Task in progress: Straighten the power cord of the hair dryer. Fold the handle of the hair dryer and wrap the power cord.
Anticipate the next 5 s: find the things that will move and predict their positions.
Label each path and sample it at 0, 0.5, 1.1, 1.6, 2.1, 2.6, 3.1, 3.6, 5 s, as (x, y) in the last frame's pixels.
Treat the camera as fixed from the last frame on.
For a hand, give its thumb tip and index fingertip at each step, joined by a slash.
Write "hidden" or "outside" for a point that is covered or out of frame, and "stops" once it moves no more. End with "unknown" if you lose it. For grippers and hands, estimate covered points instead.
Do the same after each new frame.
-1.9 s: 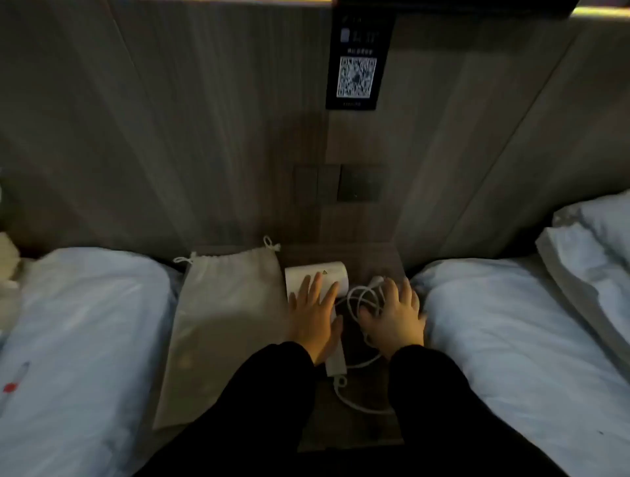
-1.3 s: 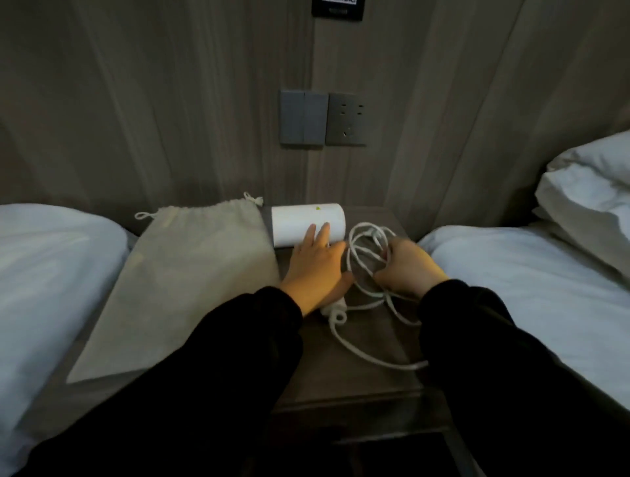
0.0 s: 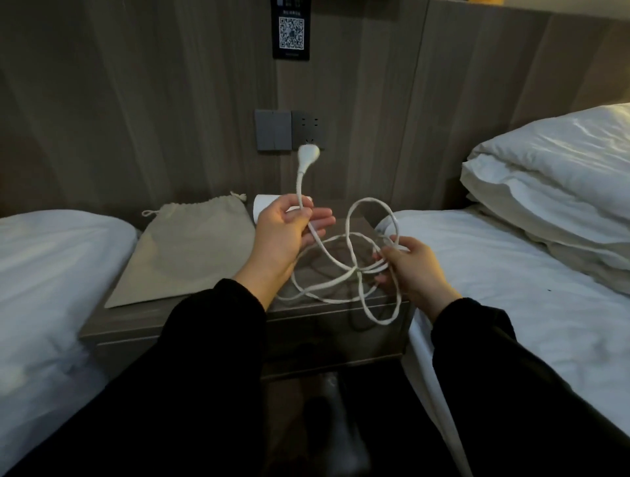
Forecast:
white hair dryer: (266, 207) (266, 207) (266, 207) (266, 207) (266, 207) (266, 207) (266, 207) (266, 207) (319, 254)
white power cord: (354, 269) (365, 299) (359, 322) (328, 331) (311, 379) (360, 353) (315, 411) outside outside
left hand: (304, 209)/(314, 206) (325, 275)/(331, 277) (321, 286)/(330, 294) (321, 274)/(330, 291) (294, 271)/(307, 284) (307, 285)/(324, 312) (317, 303)/(327, 321) (296, 261)/(272, 255) (246, 254)/(252, 241)
right hand: (382, 248)/(378, 245) (390, 253)/(381, 244) (399, 269)/(374, 282) (334, 325)/(335, 334) (398, 364)/(403, 381) (389, 283)/(380, 276) (388, 289)/(368, 288) (331, 268)/(322, 262) (352, 307)/(332, 289)

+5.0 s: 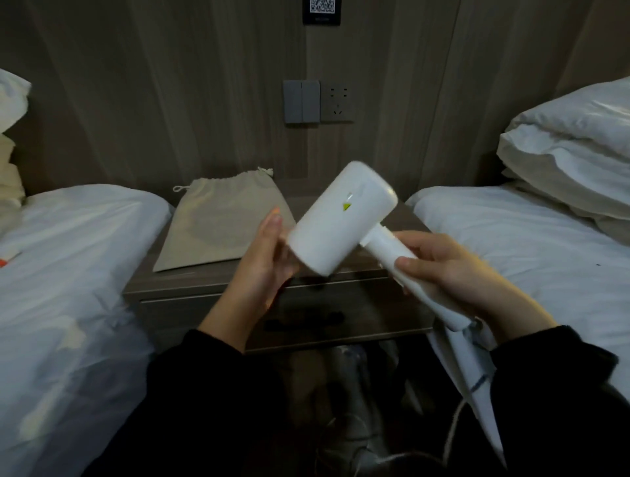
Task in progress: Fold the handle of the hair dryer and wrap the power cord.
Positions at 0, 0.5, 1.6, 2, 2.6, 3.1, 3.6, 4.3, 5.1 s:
white hair dryer: (349, 224) (326, 251) (321, 254) (342, 272) (385, 310) (363, 311) (368, 263) (332, 223) (373, 300)
white power cord: (453, 433) (453, 433) (453, 433) (453, 433) (453, 433) (453, 433) (431, 341) (361, 297) (425, 354)
left hand: (283, 214)/(286, 205) (323, 249)/(316, 229) (306, 214)/(290, 211) (320, 236)/(305, 239) (347, 341)/(366, 255) (340, 339)/(345, 283) (352, 317)/(341, 264) (338, 265)/(297, 231) (349, 332)/(355, 272)
right hand: (392, 266)/(370, 250) (384, 267)/(401, 289) (384, 243)/(394, 281) (385, 249)/(408, 287) (404, 271)/(415, 288) (402, 254)/(400, 267) (459, 228)/(445, 217) (377, 323)/(349, 300) (398, 267)/(421, 261)

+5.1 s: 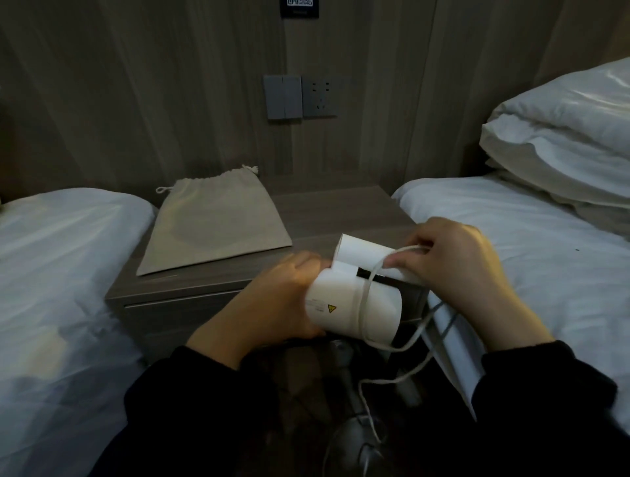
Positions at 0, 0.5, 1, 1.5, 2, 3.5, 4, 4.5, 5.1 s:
white hair dryer: (356, 295) (374, 314) (366, 311) (366, 306) (339, 252) (326, 237) (326, 247) (350, 296) (388, 332)
white power cord: (399, 346) (414, 368) (403, 363) (403, 344) (391, 266) (355, 264) (338, 285) (369, 301) (384, 334)
left hand: (335, 328)/(339, 267) (351, 347)/(384, 269) (329, 344)/(368, 280) (341, 351)/(363, 264) (337, 296)/(320, 216) (334, 275)/(303, 215) (316, 292)/(314, 217) (323, 331)/(355, 270) (354, 359)/(400, 298)
right hand: (381, 261)/(404, 254) (389, 260)/(417, 286) (378, 258)/(382, 266) (435, 239)/(438, 254) (400, 228)/(377, 272) (368, 279)/(369, 296) (367, 299)/(356, 308) (408, 261)/(395, 257) (394, 268)/(383, 273)

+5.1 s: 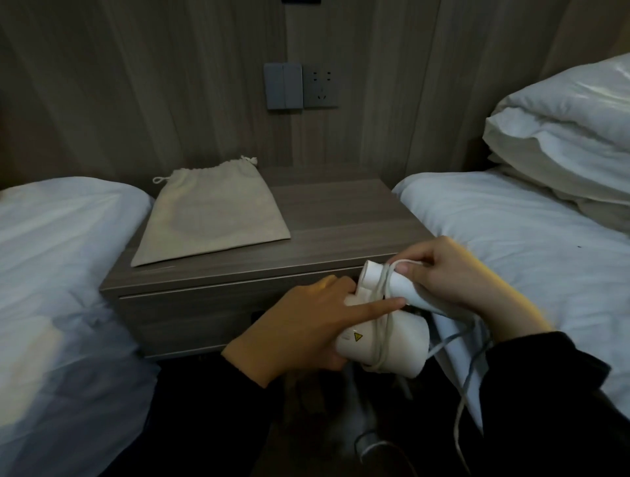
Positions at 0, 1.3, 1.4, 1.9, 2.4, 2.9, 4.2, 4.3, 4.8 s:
white hair dryer: (386, 328) (329, 250) (325, 246) (320, 231) (322, 234) (346, 275) (360, 304) (357, 306) (344, 289)
white power cord: (382, 329) (346, 271) (343, 268) (335, 249) (332, 258) (343, 288) (354, 303) (351, 304) (334, 296)
left hand: (351, 354)/(399, 292) (313, 292)/(314, 227) (313, 283)/(309, 221) (323, 260)/(294, 206) (321, 278)/(297, 204) (322, 314)/(340, 244) (328, 333)/(357, 279) (326, 333)/(355, 279) (317, 341)/(342, 259)
right hand: (393, 263)/(382, 267) (374, 265)/(362, 277) (368, 263)/(354, 274) (358, 260)/(352, 276) (344, 287)/(379, 301) (372, 254)/(400, 251) (410, 241)/(414, 242) (412, 240)/(429, 252) (412, 258)/(413, 266)

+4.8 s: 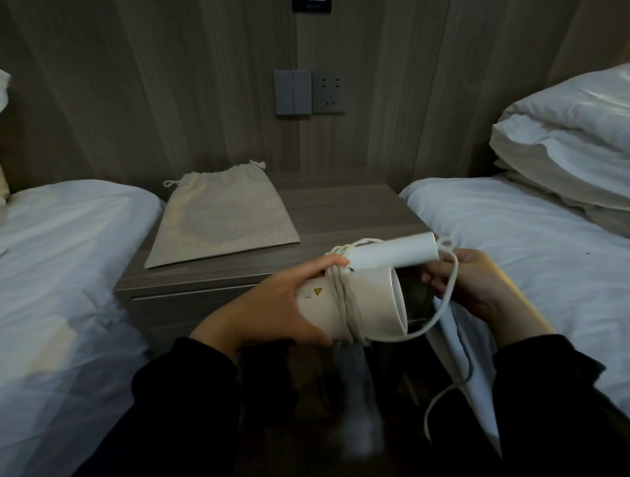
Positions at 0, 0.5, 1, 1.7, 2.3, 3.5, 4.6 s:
white hair dryer: (356, 293) (344, 254) (344, 251) (337, 249) (355, 281) (391, 322) (341, 249)
white power cord: (345, 300) (346, 251) (353, 247) (341, 257) (352, 287) (391, 325) (335, 258)
left hand: (329, 343)/(354, 263) (331, 279)/(334, 233) (346, 269)/(333, 230) (335, 295)/(321, 216) (337, 312)/(358, 245) (360, 350)/(403, 280) (339, 304)/(331, 222)
right hand: (422, 263)/(423, 271) (388, 264)/(403, 289) (378, 271)/(386, 293) (379, 293)/(391, 308) (407, 299)/(404, 306) (393, 269)/(414, 284) (407, 243)/(365, 294)

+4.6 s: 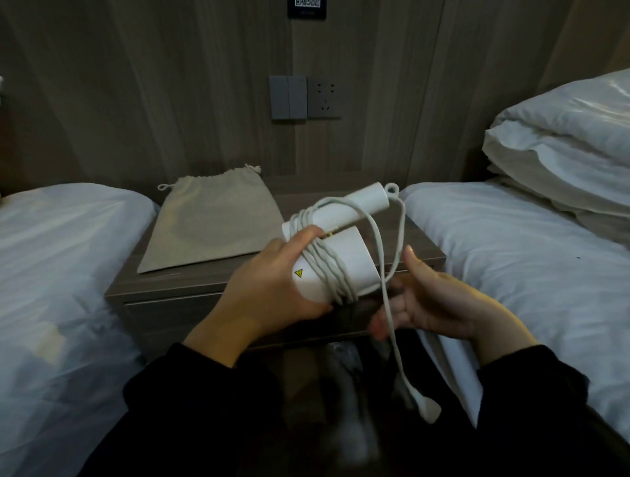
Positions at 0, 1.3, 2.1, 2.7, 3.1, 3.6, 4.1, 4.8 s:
white hair dryer: (335, 254) (311, 234) (324, 256) (345, 277) (352, 287) (349, 288) (366, 317) (365, 300)
white power cord: (329, 264) (312, 241) (325, 262) (345, 283) (352, 291) (347, 291) (366, 320) (370, 301)
left hand: (333, 309)/(325, 227) (323, 272)/(284, 206) (324, 298)/(306, 220) (334, 321)/(337, 238) (344, 330)/(350, 242) (338, 331)/(348, 247) (337, 353)/(369, 273) (342, 319)/(351, 236)
right hand: (401, 248)/(360, 299) (377, 304)/(373, 315) (376, 259)/(377, 260) (373, 261)/(371, 254) (367, 266)/(359, 255) (354, 317)/(355, 237) (376, 312)/(377, 273) (387, 298)/(395, 292)

